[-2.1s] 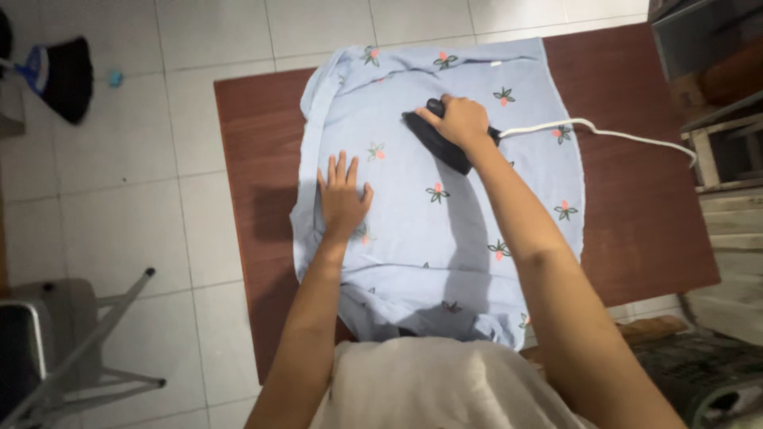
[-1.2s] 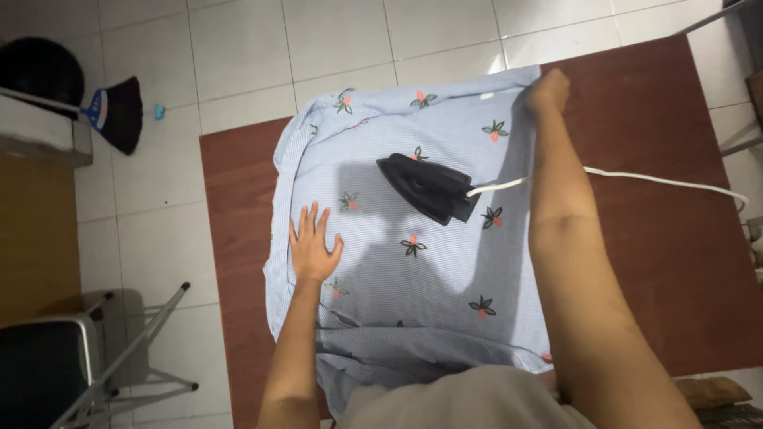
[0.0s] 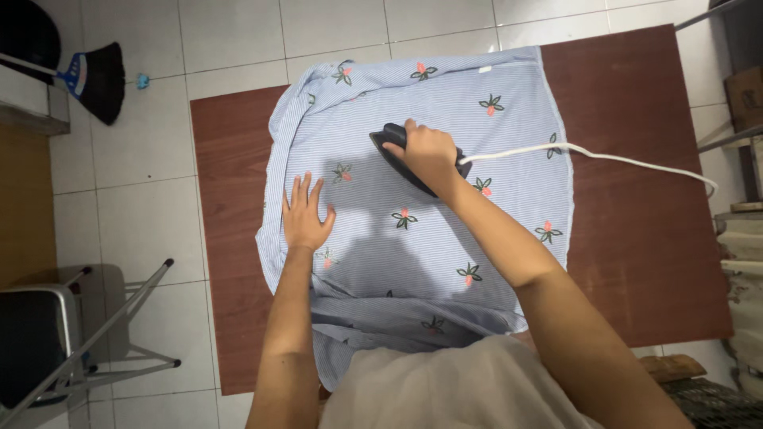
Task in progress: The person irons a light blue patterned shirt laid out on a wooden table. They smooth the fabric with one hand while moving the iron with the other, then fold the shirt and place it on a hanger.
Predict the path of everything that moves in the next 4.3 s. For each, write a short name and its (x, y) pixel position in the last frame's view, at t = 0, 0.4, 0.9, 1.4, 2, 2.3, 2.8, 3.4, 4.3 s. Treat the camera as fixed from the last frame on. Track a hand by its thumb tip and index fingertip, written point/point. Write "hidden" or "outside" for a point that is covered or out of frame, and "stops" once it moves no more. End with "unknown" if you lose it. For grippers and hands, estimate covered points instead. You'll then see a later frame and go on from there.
black clothes iron with white cord: (420, 160) (429, 142) (461, 117) (499, 105) (541, 160) (501, 250) (483, 279) (483, 248) (481, 235)
left hand: (331, 208)/(321, 180) (331, 209)/(321, 180) (330, 209)/(320, 181) (329, 210)/(320, 181) (332, 210)/(320, 182) (339, 214)/(333, 185) (372, 233)/(371, 206) stops
right hand: (386, 149)/(413, 133) (398, 138)/(425, 121) (428, 109)/(459, 91) (469, 91)/(501, 75) (524, 142)/(553, 135) (474, 260)/(502, 244) (450, 282)/(482, 274) (452, 232)/(483, 233) (457, 220)/(488, 217)

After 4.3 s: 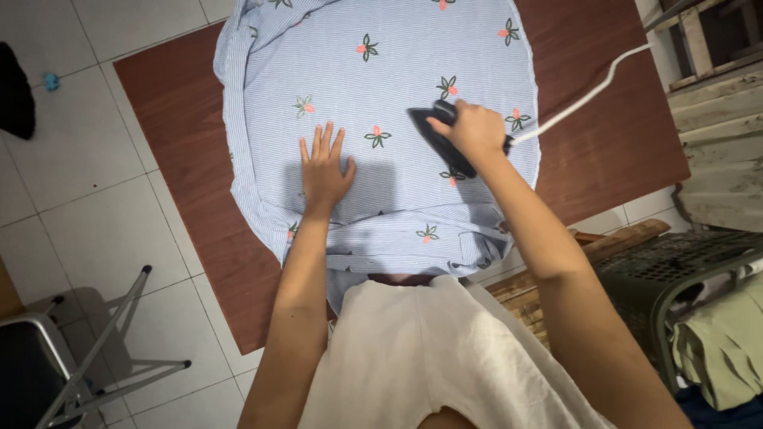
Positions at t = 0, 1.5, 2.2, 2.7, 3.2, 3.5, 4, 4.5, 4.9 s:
black clothes iron with white cord: (455, 137) (507, 84) (498, 64) (478, 53) (454, 41) (456, 33) (486, 15) (460, 15) outside
right hand: (429, 124)/(459, 115) (483, 62)/(517, 59) (475, 47)/(507, 38) (447, 50)/(472, 34) (420, 38)/(444, 16) (422, 22)/(447, 3) (457, 8)/outside (431, 13)/outside outside

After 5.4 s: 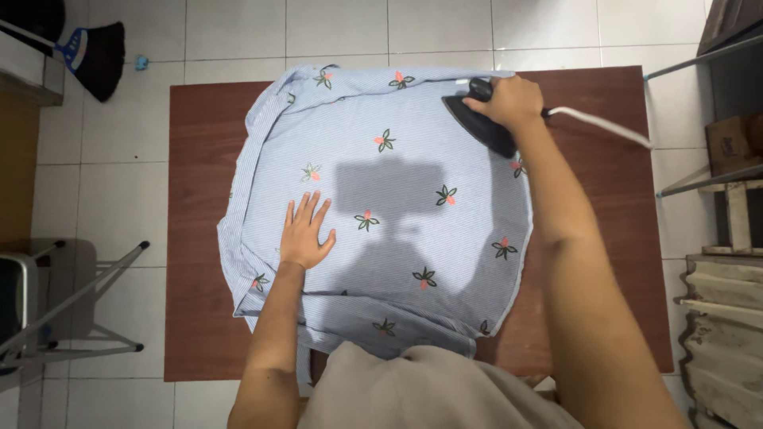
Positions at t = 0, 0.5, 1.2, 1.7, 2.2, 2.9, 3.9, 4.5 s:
black clothes iron with white cord: (491, 117) (516, 133) (639, 163) (649, 179) (635, 188) (634, 199) stops
light blue floral striped shirt: (376, 207) (376, 207) (376, 207) (376, 207) (376, 207) (376, 207) (366, 234) (362, 241)
left hand: (332, 231)/(329, 199) (332, 231)/(329, 200) (333, 229)/(328, 199) (332, 230)/(328, 199) (332, 231)/(328, 200) (335, 231)/(327, 199) (239, 273)/(259, 261) (249, 267)/(260, 262)
right hand: (465, 105)/(494, 96) (500, 102)/(530, 109) (649, 164)/(664, 156) (659, 190)/(666, 188) (642, 202)/(649, 198) (609, 235)/(632, 232) (441, 372)/(480, 354) (432, 377)/(439, 356)

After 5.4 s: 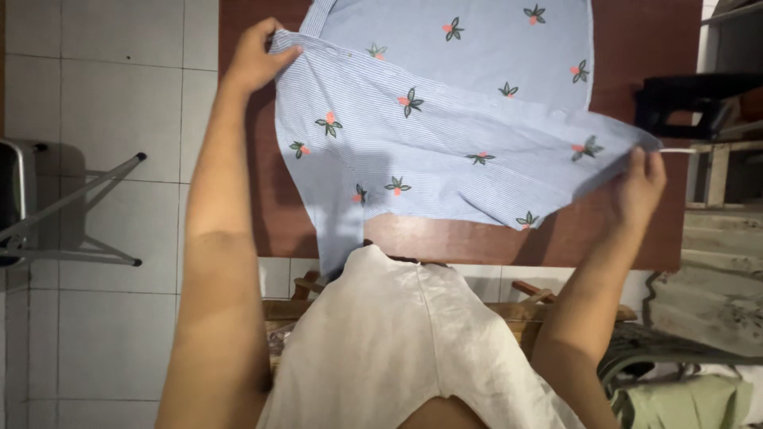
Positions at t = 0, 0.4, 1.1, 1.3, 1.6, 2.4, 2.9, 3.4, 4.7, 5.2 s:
left hand: (299, 52)/(283, 45) (309, 66)/(293, 55) (302, 75)/(279, 68) (296, 86)/(275, 72) (296, 96)/(276, 73) (291, 88)/(282, 76) (300, 80)/(288, 72) (289, 77)/(280, 68) (344, 118)/(335, 84) (344, 117)/(335, 84)
right hand: (636, 151)/(637, 144) (587, 99)/(584, 104) (526, 201)/(527, 207) (511, 211)/(527, 203) (523, 217)/(529, 221) (546, 121)/(548, 97) (573, 114)/(585, 112) (589, 110)/(597, 108) (565, 158)/(573, 167) (542, 194)/(549, 203)

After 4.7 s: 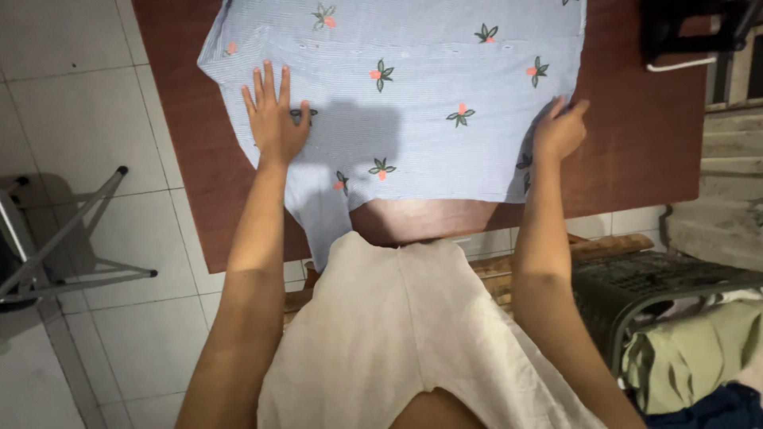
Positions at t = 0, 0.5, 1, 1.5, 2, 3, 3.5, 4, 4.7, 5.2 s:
left hand: (304, 104)/(284, 68) (304, 103)/(285, 67) (302, 97)/(271, 63) (355, 102)/(345, 65) (353, 109)/(375, 86) (282, 95)/(254, 58) (420, 195)/(432, 165) (423, 204)/(432, 192) (454, 196)/(466, 182) (473, 164)/(483, 133)
right hand: (561, 99)/(571, 107) (539, 144)/(548, 153) (539, 167)/(544, 165) (407, 116)/(417, 83) (394, 108)/(404, 74) (434, 164)/(444, 134) (530, 126)/(548, 104) (488, 58)/(495, 40) (545, 56)/(544, 47) (629, 45)/(658, 43)

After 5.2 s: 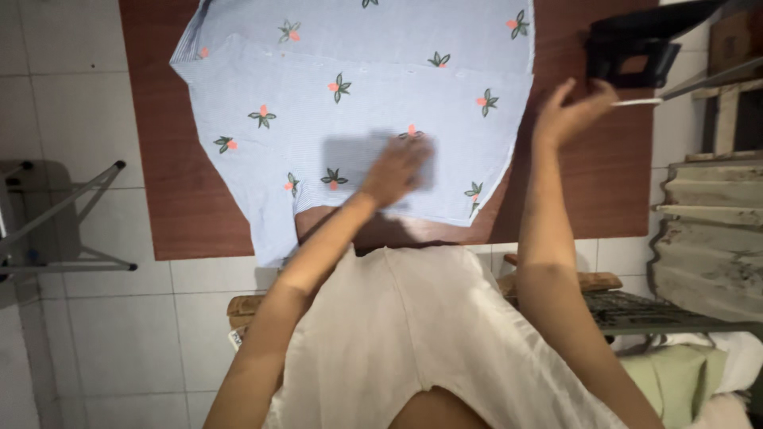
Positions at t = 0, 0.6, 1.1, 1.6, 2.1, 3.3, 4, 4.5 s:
black clothes iron with white cord: (638, 50) (639, 41) outside (236, 112) (245, 119) (242, 98) (273, 98) (277, 86)
left hand: (419, 180)/(429, 151) (234, 152)/(211, 133) (227, 165)/(210, 141) (228, 164)/(205, 143) (228, 166)/(204, 145) (234, 168)/(210, 146) (220, 151)/(203, 123) (217, 152)/(202, 124)
right hand: (571, 82)/(597, 81) (646, 30)/(685, 21) outside (201, 107)/(215, 77) (217, 125)/(225, 100) (210, 94)/(227, 71) (241, 88)/(265, 67) (246, 70)/(272, 53)

